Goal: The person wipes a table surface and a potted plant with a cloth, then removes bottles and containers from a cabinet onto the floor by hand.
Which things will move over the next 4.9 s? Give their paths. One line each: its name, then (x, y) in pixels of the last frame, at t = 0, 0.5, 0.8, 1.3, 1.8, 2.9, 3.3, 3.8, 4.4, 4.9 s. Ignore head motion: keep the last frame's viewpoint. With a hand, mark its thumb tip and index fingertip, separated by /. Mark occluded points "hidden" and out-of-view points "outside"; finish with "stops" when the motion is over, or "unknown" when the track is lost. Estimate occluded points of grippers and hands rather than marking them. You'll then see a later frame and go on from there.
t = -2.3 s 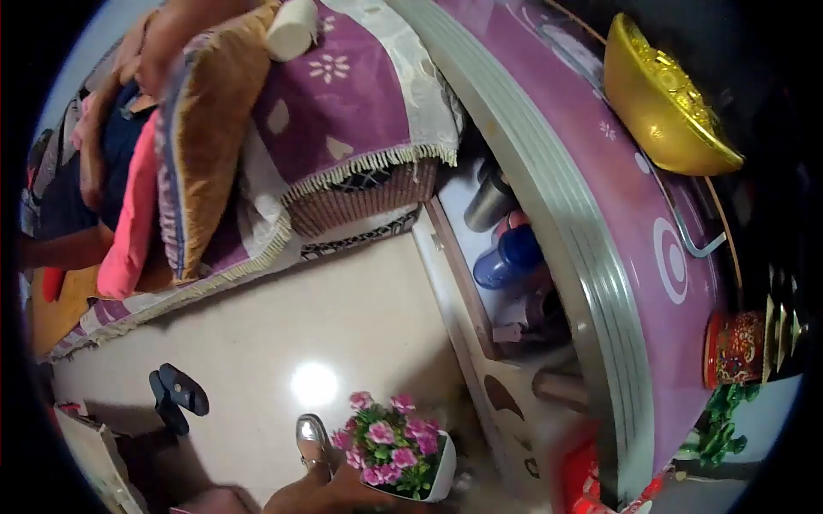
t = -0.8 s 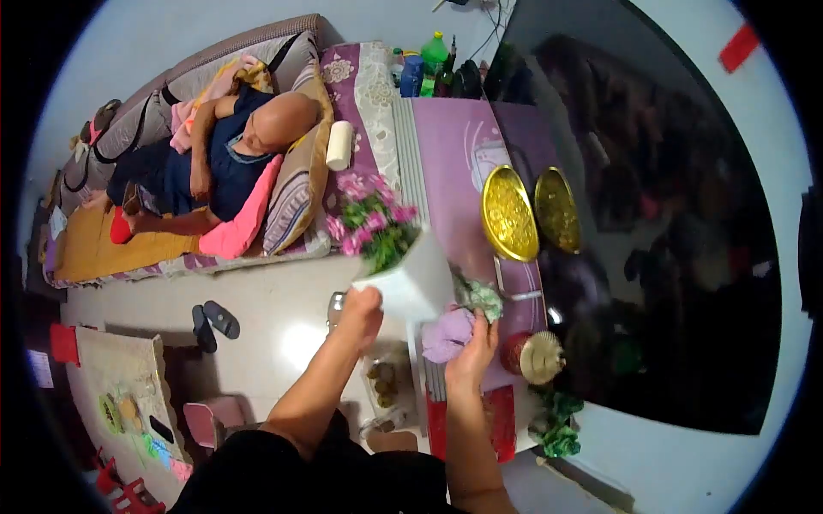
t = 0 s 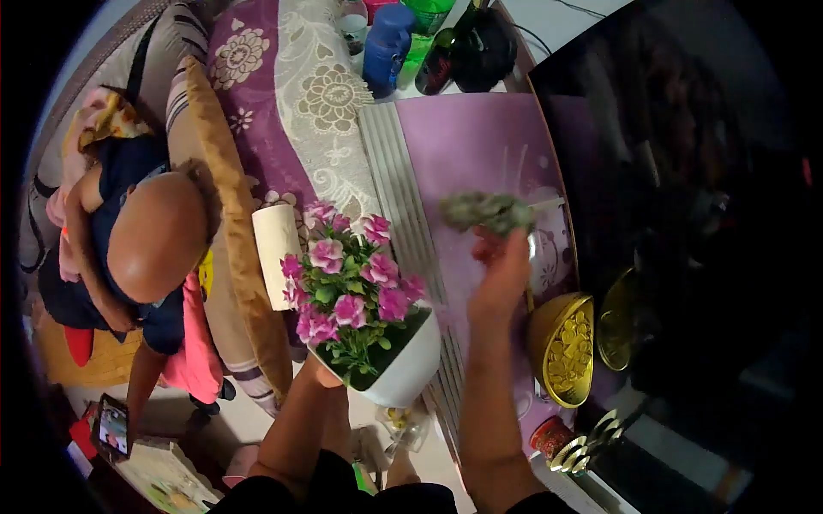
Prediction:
pink flowers in white pot: (366, 321) (376, 313) (378, 318) (375, 315) (400, 236) (556, 172) stops
green cloth: (486, 212) (527, 162) (537, 137) (492, 92) hidden (479, 310) (478, 312) stops
purple cloth: hidden hidden hidden hidden hidden (524, 144) (514, 124) (479, 113) (477, 176) (484, 219)
left hand: (328, 344)/(359, 302) (345, 331)/(371, 307) (344, 340)/(368, 321) (354, 343)/(375, 323) (399, 286)/(384, 223) (520, 204)/(536, 155) (507, 136)/(524, 120) (471, 128)/(486, 103) (466, 196)/(480, 163) (492, 249)/(521, 230)
right hand: (511, 231)/(506, 218) (501, 163)/(529, 161) (534, 132)/(542, 145) (477, 109)/(492, 90) (418, 244)/(433, 204) (465, 358)/(474, 329) (466, 356)/(473, 327) (467, 357)/(476, 328) (471, 362)/(478, 336) (471, 360)/(478, 335)

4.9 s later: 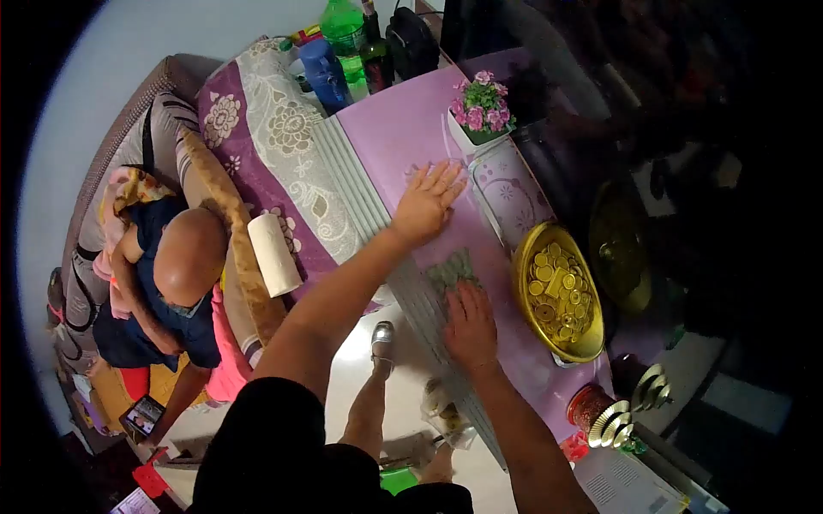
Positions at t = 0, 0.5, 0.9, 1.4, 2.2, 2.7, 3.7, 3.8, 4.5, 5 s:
green cloth: (451, 274) (459, 416) (460, 416) (448, 414) (495, 498) (474, 497) (437, 453) (438, 460) (437, 492) (456, 445)
purple cloth: (424, 180) (482, 316) (491, 172) (457, 196) (509, 408) (530, 359) (507, 460) (499, 470) (393, 462) (398, 464)
left hand: (445, 206)/(464, 180) (477, 330)/(500, 318) (482, 192)/(499, 172) (444, 198)/(455, 184) (511, 428)/(525, 417) (521, 372)/(532, 360) (495, 457)/(503, 459) (490, 468)/(498, 468) (379, 465)/(389, 455) (383, 465)/(393, 459)
right hand: (454, 321)/(451, 292) (480, 418)/(473, 407) (480, 428)/(475, 415) (468, 425)/(462, 412) (510, 508)/(505, 499) (488, 507)/(481, 500) (445, 456)/(439, 449) (446, 461)/(440, 455) (443, 497)/(441, 487) (459, 447)/(460, 438)

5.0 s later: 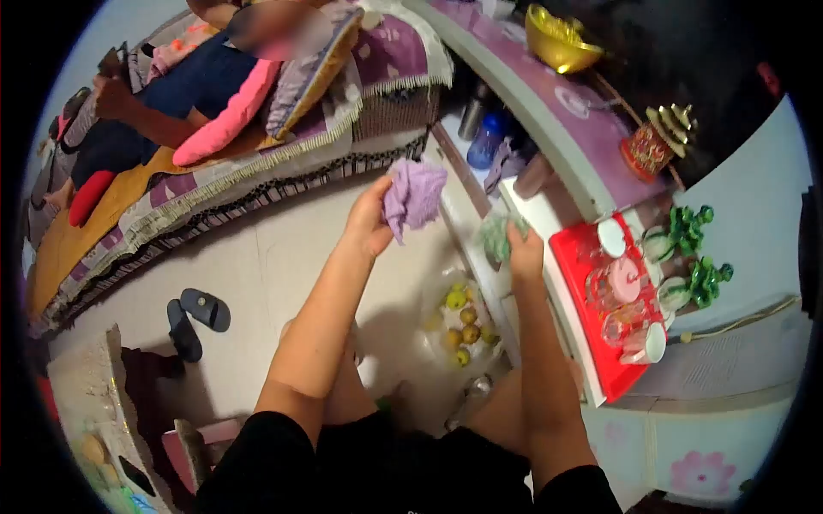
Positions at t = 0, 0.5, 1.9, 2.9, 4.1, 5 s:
green cloth: (500, 236) (466, 229) (536, 254) (466, 306) (443, 345) (413, 402)
purple cloth: (414, 195) (428, 276) (453, 311) (147, 351) (166, 413) (163, 421)
clear plastic bag of fruit: (460, 323) (460, 323) (469, 330) (188, 370) (194, 406) (204, 382)
small wooden chair: (193, 450) (193, 450) (193, 450) (193, 450) (193, 450) (209, 458)
left hand: (393, 171)/(413, 168) (459, 242)/(450, 211) (462, 293)/(461, 293) (152, 322)/(148, 324) (152, 391)/(152, 401) (198, 425)/(195, 424)
right hand: (507, 225)/(505, 218) (477, 218)/(467, 215) (556, 236)/(545, 227) (468, 284)/(465, 285) (448, 322)/(439, 325) (401, 384)/(409, 388)

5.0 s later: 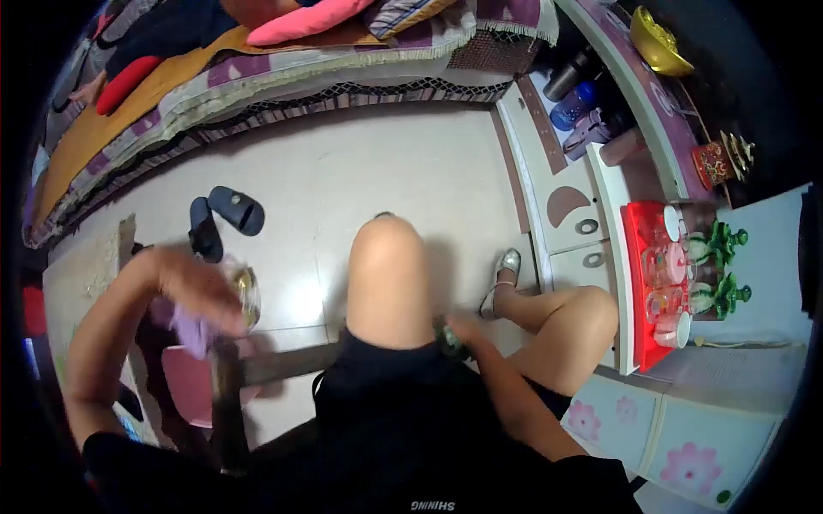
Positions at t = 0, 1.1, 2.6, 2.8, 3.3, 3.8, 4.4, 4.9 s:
green cloth: (450, 339) (647, 72) (662, 2) (600, 34) (567, 82) (526, 41) (479, 13) (457, 4)
purple cloth: (188, 326) (191, 386) hidden hidden (530, 79) (510, 73) (471, 53) (456, 48)
small wooden chair: (234, 379) (262, 431) hidden (446, 288) stops
left hand: (246, 331)/(228, 333) (282, 313)/(271, 308) (553, 55)/(563, 66) (537, 58)/(545, 61) (525, 43)/(532, 57) (510, 45)/(508, 45) (457, 22)/(466, 25) (436, 15)/(447, 15)
right hand: (444, 318)/(447, 324) (657, 88)/(607, 53) (644, 19)/outside (597, 27)/(576, 22) (583, 78)/(566, 73) (556, 68)/(560, 68) (570, 94)/(579, 81) (581, 111)/(578, 85)

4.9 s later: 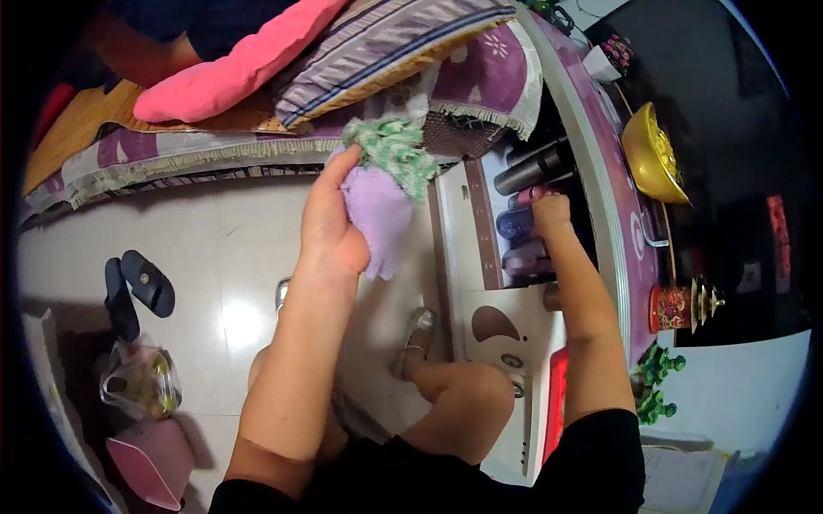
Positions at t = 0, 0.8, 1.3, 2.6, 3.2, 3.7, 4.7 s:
green cloth: (393, 150) (419, 155) (461, 201) (563, 321) stops
purple cloth: (378, 218) (390, 219) (422, 248) (473, 298) (483, 282) (478, 297) (477, 245)
blue water bottle: (518, 224) (423, 288) (370, 323) stops
left hand: (357, 147)/(377, 142) (373, 140)/(408, 139) (441, 183)/(458, 178) (482, 251)/(509, 240) (476, 272)/(498, 248) (470, 230)/(471, 230) (435, 197)/(490, 196)
right hand: (536, 233)/(541, 199) (367, 317)/(369, 308) (432, 250)/(427, 233) (567, 327)/(576, 328) (491, 310)/(509, 284) (543, 282)/(524, 264) (505, 251)/(512, 240)

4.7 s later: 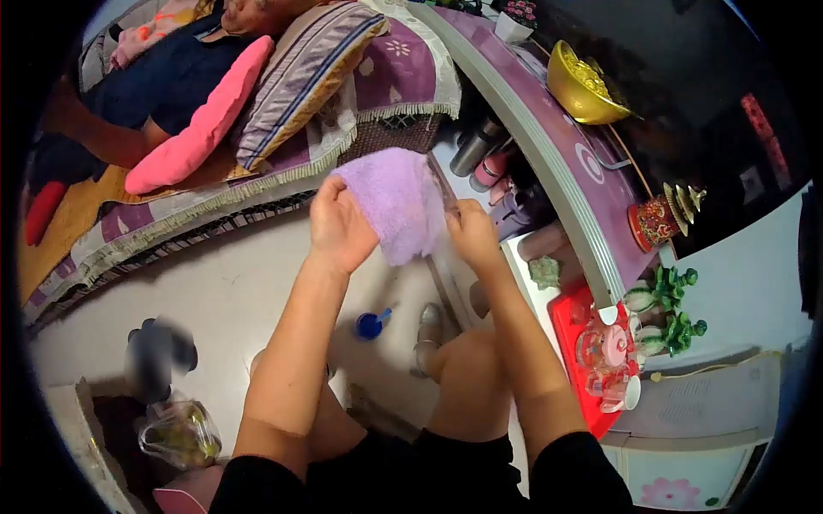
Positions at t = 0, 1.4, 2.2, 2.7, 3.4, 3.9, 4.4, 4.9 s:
purple cloth: (393, 200) (333, 174) (351, 168) (353, 170) (352, 163) (342, 157) (318, 160) (348, 162)
lavender water bottle: (514, 213) (403, 302) (406, 327) (409, 319) stops
steel thermos: (475, 149) (475, 149) (475, 149) (475, 149) (473, 154) (429, 168) hidden hidden
left hand: (347, 173)/(390, 158) (302, 155)/(326, 132) (320, 155)/(345, 131) (324, 161)/(348, 137) (328, 158)/(350, 140) (318, 147)/(335, 128) (292, 155)/(315, 135) (319, 156)/(339, 133)
right hand: (452, 212)/(458, 202) (418, 297)/(417, 287) (416, 339)/(410, 321) (423, 212)/(438, 204) (473, 128)/(482, 145) (415, 172)/(439, 158) (331, 280)/(343, 257) (334, 293)/(344, 266)

